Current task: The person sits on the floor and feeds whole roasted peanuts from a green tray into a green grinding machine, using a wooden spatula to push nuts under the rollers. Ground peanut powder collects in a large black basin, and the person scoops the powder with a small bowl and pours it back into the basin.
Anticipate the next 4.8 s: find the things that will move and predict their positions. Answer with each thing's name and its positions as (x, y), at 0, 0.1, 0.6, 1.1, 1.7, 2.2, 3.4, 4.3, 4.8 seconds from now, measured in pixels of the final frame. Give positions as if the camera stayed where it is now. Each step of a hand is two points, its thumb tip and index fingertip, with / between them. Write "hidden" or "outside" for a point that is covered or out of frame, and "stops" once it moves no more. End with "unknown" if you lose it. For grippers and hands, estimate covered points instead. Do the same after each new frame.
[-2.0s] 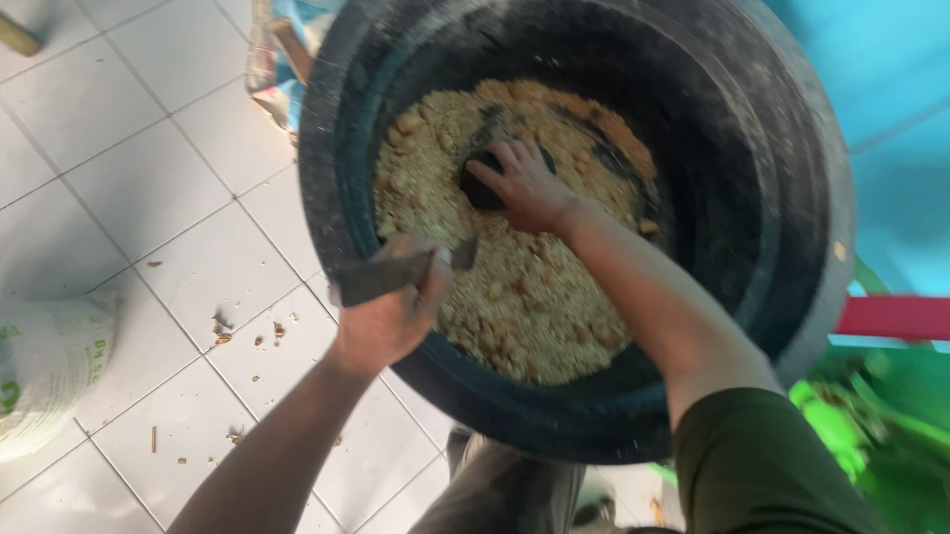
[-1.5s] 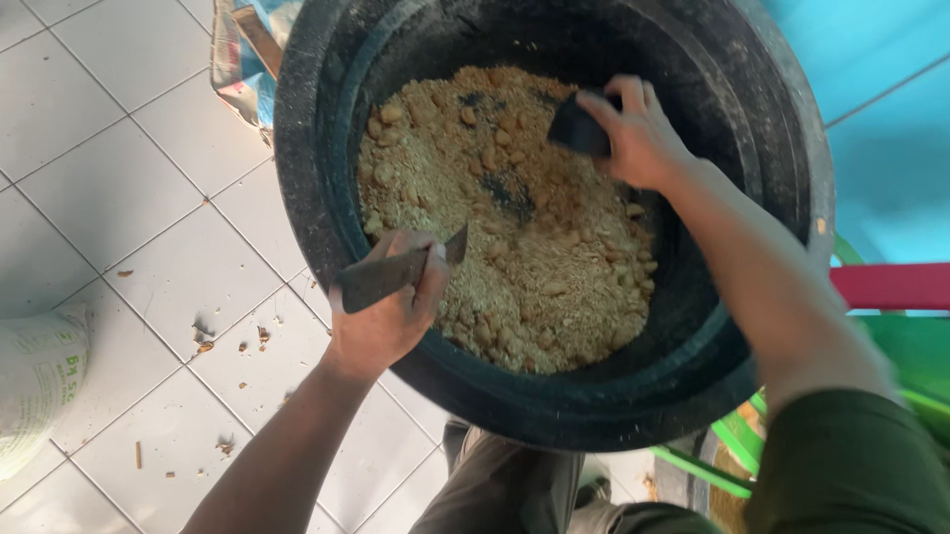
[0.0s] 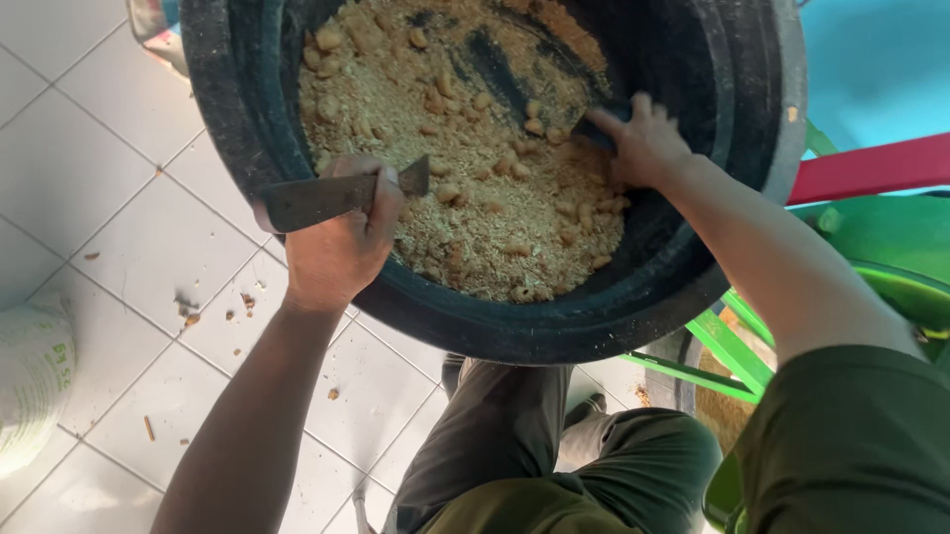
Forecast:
small black bowl with red inside: (601, 129) (597, 153) (601, 198) (608, 190) (647, 151) (665, 183) (617, 199) (605, 201) (606, 198)
wooden spatula: (341, 194) (343, 190) (361, 175) (348, 167) (365, 170) (376, 195) stops
left hand: (387, 174)/(385, 174) (388, 172)/(385, 171) (393, 163)/(393, 172) (386, 161)/(382, 166) (372, 146)/(310, 97) (584, 239)/(579, 199) (571, 202)/(568, 193) (548, 160)/(553, 152) (480, 144)/(474, 141)
right hand: (605, 162)/(583, 102) (606, 175)/(585, 126) (609, 195)/(575, 156) (619, 179)/(593, 142) (696, 148)/(660, 132) (727, 192)/(687, 170) (673, 203)/(638, 189) stops

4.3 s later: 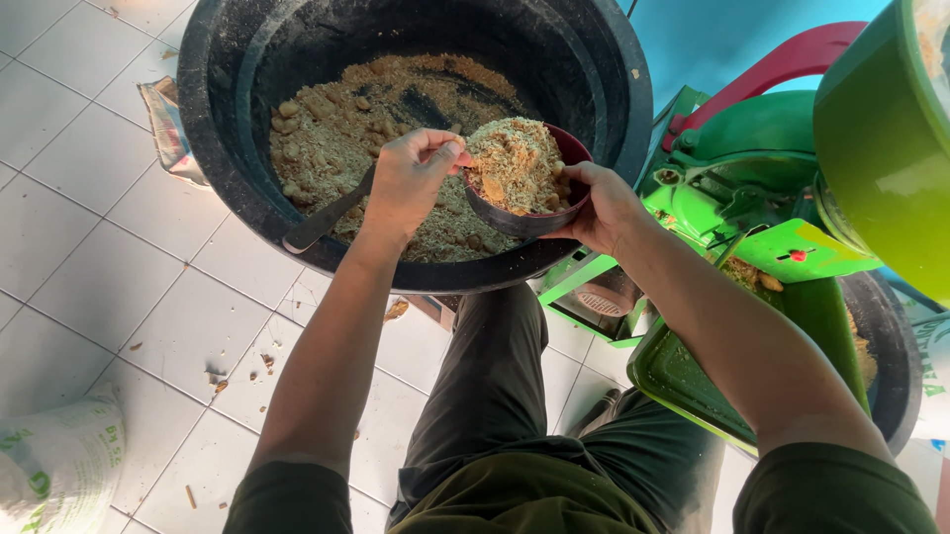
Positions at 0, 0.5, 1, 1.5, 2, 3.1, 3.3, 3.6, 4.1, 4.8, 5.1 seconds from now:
small black bowl with red inside: (528, 181) (527, 178) (552, 170) (719, 287) (744, 334) (753, 331) (752, 330) (761, 328) (778, 325) stops
left hand: (454, 146)/(460, 142) (404, 149)/(400, 149) (368, 162)/(346, 124) (604, 188)/(606, 155) (763, 251)/(741, 235) (721, 249)/(706, 248) (716, 248)/(701, 243) (715, 250)/(697, 239) (698, 230)/(706, 233) (698, 265)/(695, 253) (688, 284)/(709, 235)
right hand: (569, 169)/(549, 169) (571, 166)/(550, 165) (602, 160)/(576, 153) (790, 286)/(742, 258) (806, 340)/(811, 309) (688, 386)/(755, 322) (692, 389)/(760, 320) (701, 391)/(771, 323) (717, 409)/(772, 364) (750, 403)/(817, 376) (741, 397)/(805, 368)

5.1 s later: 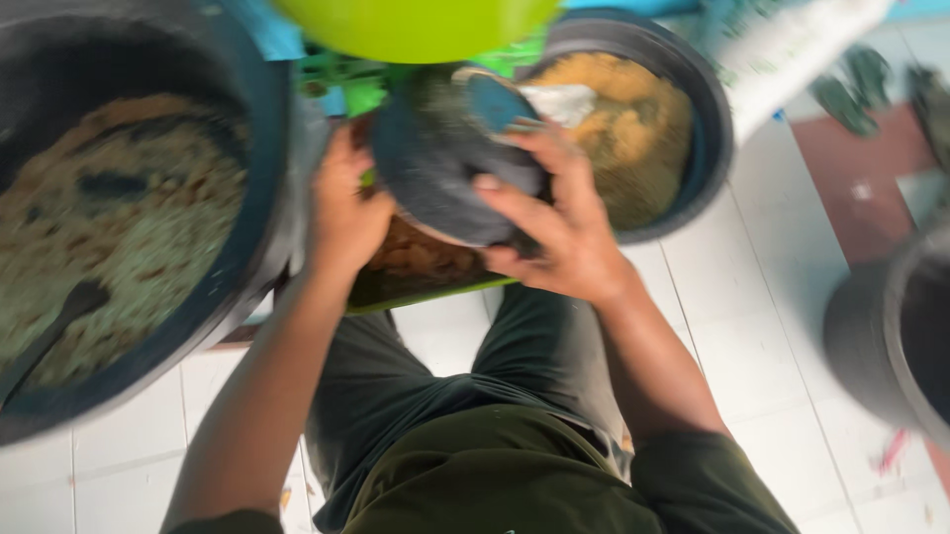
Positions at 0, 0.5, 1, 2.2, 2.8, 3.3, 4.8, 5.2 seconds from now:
small black bowl with red inside: (457, 154) (378, 145) (384, 168) (115, 163) (125, 141) stops
wooden spatula: (45, 344) (45, 344) (45, 344) (45, 344) (17, 315) outside (593, 173) (519, 165)
left hand: (404, 173)/(376, 119) (361, 161)/(344, 143) (384, 155)/(361, 109) (51, 221)/(81, 251) (84, 296)/(78, 294) (17, 322)/(9, 316) (478, 172)/(447, 140) (465, 192)/(437, 185)
right hand: (493, 239)/(486, 186) (459, 251)/(456, 184) (460, 264)/(453, 199) (544, 160)/(588, 91) (581, 155)/(602, 117) (572, 159)/(596, 154) (686, 196)/(718, 197) (571, 154)/(615, 146)

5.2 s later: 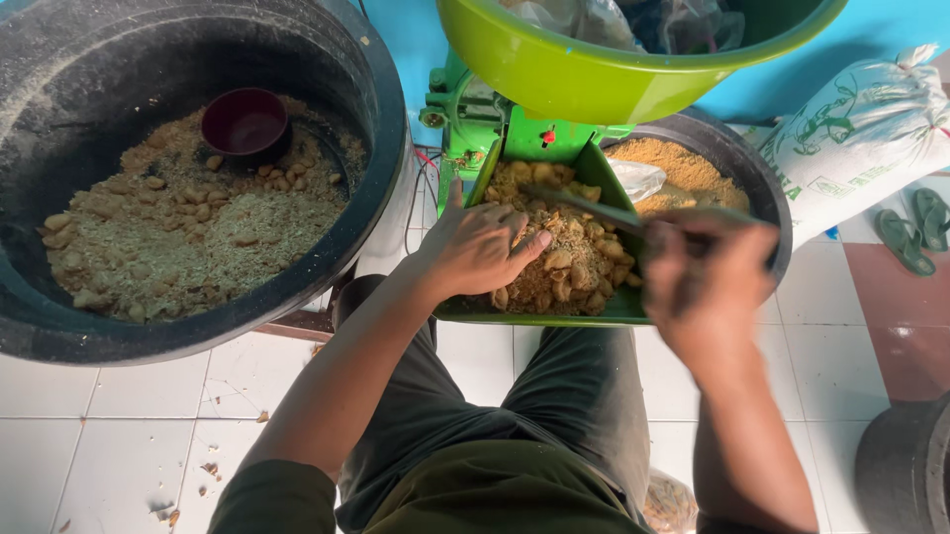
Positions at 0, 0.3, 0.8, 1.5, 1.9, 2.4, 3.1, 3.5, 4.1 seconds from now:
wooden spatula: (623, 220) (603, 230) (602, 232) (620, 241) (574, 238) (581, 251) (623, 213) (585, 223) (619, 251)
left hand: (543, 235)/(514, 224) (543, 246)/(515, 240) (534, 244)/(512, 256) (529, 248)/(512, 241) (528, 244)/(510, 244) (520, 243)/(508, 241) (519, 242)/(507, 243) (516, 247)/(509, 242) (521, 246)/(504, 253)
right hand: (664, 222)/(708, 223) (628, 254)/(663, 255) (640, 270)/(675, 273) (668, 279)/(701, 281) (607, 292)/(638, 297) (600, 298)/(627, 298) (646, 254)/(672, 245) (602, 279)/(619, 267) (679, 295)/(707, 288)

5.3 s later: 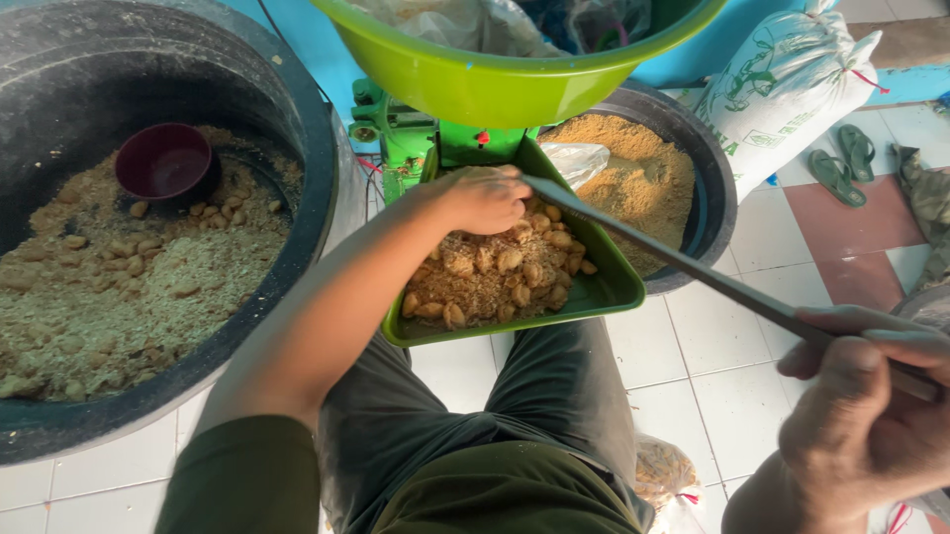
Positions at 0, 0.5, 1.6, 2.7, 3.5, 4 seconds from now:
wooden spatula: (712, 279) (587, 241) (574, 231) (527, 212) (541, 210) (531, 226)
left hand: (514, 213)/(495, 216) (464, 227)/(459, 220) (473, 242)/(464, 235) (478, 240)/(467, 228) (476, 238)/(466, 227) (473, 234)/(463, 226)
right hand: (847, 351)/(854, 349) (623, 278)/(641, 267) (620, 281)/(631, 270) (553, 265)/(554, 255) (574, 258)/(568, 234) (589, 287)/(584, 257)

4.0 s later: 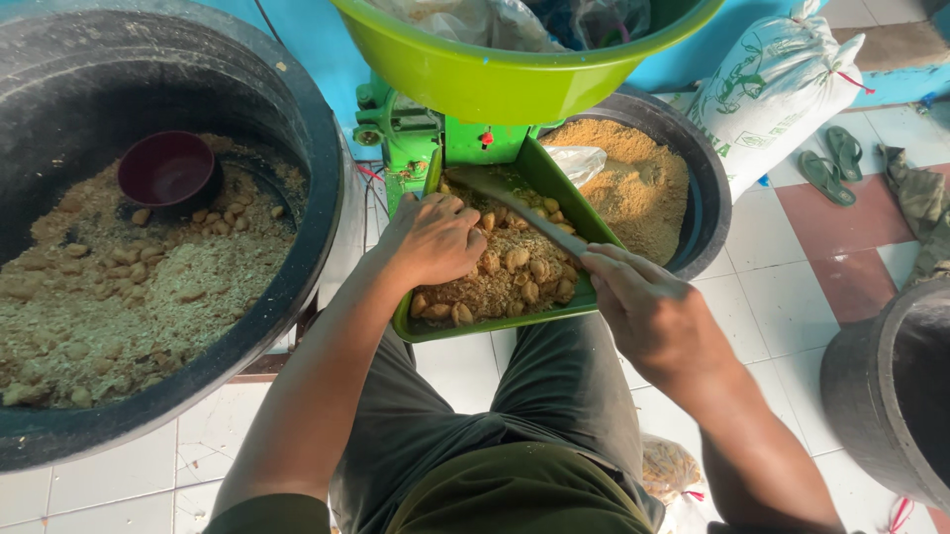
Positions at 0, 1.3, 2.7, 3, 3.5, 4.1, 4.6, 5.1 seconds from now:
wooden spatula: (537, 223) (544, 216) (559, 207) (560, 222) (563, 238) (543, 213) (527, 196) (652, 239)
left hand: (476, 235)/(466, 228) (471, 234)/(462, 226) (474, 241)/(487, 211) (475, 241)/(486, 209) (470, 240)/(482, 208) (469, 240)/(480, 207) (470, 242)/(480, 209) (472, 243)/(485, 214)
right hand: (595, 281)/(590, 252) (574, 265)/(573, 242) (595, 255)/(591, 234) (611, 264)/(608, 242) (597, 282)/(593, 261) (573, 259)/(572, 242) (555, 240)/(552, 224) (726, 257)/(717, 239)

